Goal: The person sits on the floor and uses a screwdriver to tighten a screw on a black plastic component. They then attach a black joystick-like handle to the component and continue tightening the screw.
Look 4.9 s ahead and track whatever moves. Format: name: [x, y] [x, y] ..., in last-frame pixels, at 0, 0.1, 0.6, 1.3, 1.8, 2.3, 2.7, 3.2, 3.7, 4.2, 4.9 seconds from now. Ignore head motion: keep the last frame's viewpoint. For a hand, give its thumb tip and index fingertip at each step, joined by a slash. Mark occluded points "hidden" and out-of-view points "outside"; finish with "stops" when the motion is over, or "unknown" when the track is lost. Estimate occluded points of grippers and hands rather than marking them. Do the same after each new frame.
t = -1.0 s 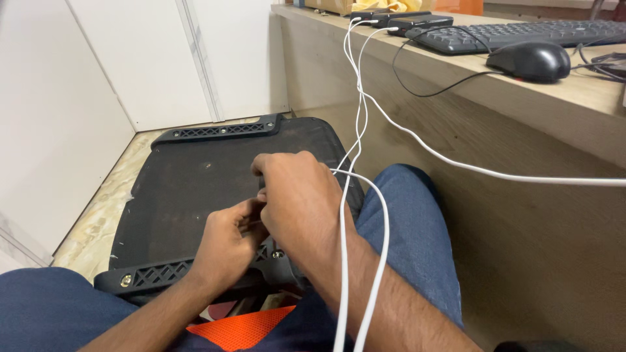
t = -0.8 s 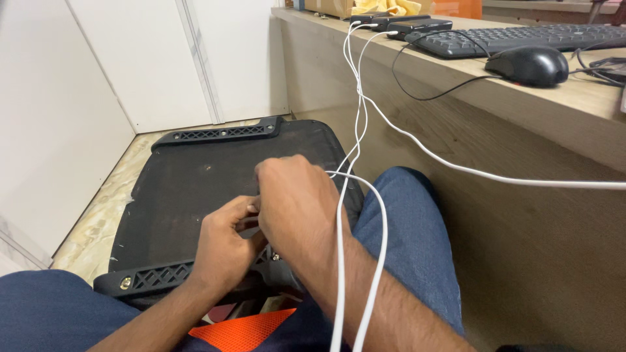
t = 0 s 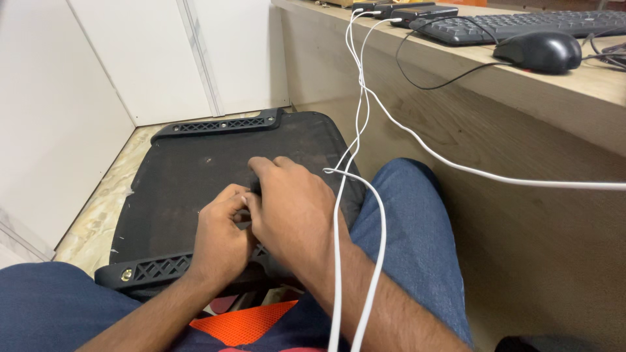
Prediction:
black-handled screwdriver: [255, 196] [256, 196] [254, 192] [255, 191] [255, 190] [266, 193] [282, 171] [312, 182] [311, 182] [304, 191] [285, 197]
left hand: [264, 219]/[266, 209] [262, 221]/[265, 209] [259, 219]/[259, 189] [253, 214]/[265, 201] [257, 212]/[266, 202] [264, 208]/[267, 197] [273, 261]/[277, 246] [283, 284]/[278, 272] [277, 285]/[273, 250] [272, 288]/[272, 249] [269, 259]/[271, 251]
right hand: [255, 197]/[258, 167] [257, 198]/[260, 166] [262, 205]/[261, 189] [254, 196]/[276, 192] [250, 188]/[272, 186] [262, 198]/[277, 169] [276, 171]/[294, 133] [306, 175]/[326, 148] [307, 176]/[323, 150] [300, 186]/[314, 160] [284, 196]/[282, 163]

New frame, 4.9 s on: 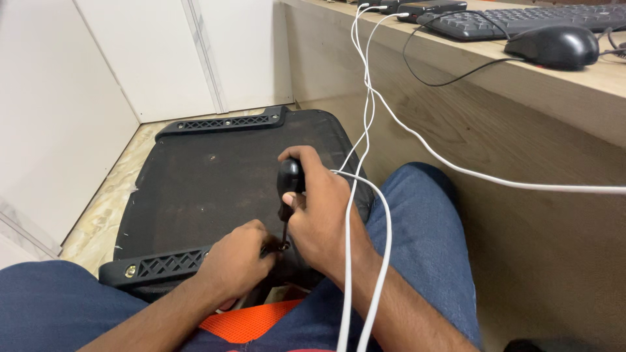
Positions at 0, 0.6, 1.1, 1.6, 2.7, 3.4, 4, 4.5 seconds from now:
black-handled screwdriver: [289, 194] [269, 207] [287, 190] [278, 193] [277, 194] [276, 190] [271, 194] [268, 192]
left hand: [272, 256]/[274, 248] [277, 258]/[263, 246] [271, 242]/[272, 240] [271, 242]/[275, 242] [274, 245]/[274, 242] [269, 246]/[275, 239] [280, 247]/[273, 245] [275, 250]/[277, 243]
right hand: [288, 192]/[286, 159] [268, 210]/[261, 173] [289, 183]/[290, 143] [280, 183]/[270, 142] [263, 188]/[274, 152] [270, 188]/[271, 146] [253, 191]/[269, 163] [248, 192]/[268, 164]

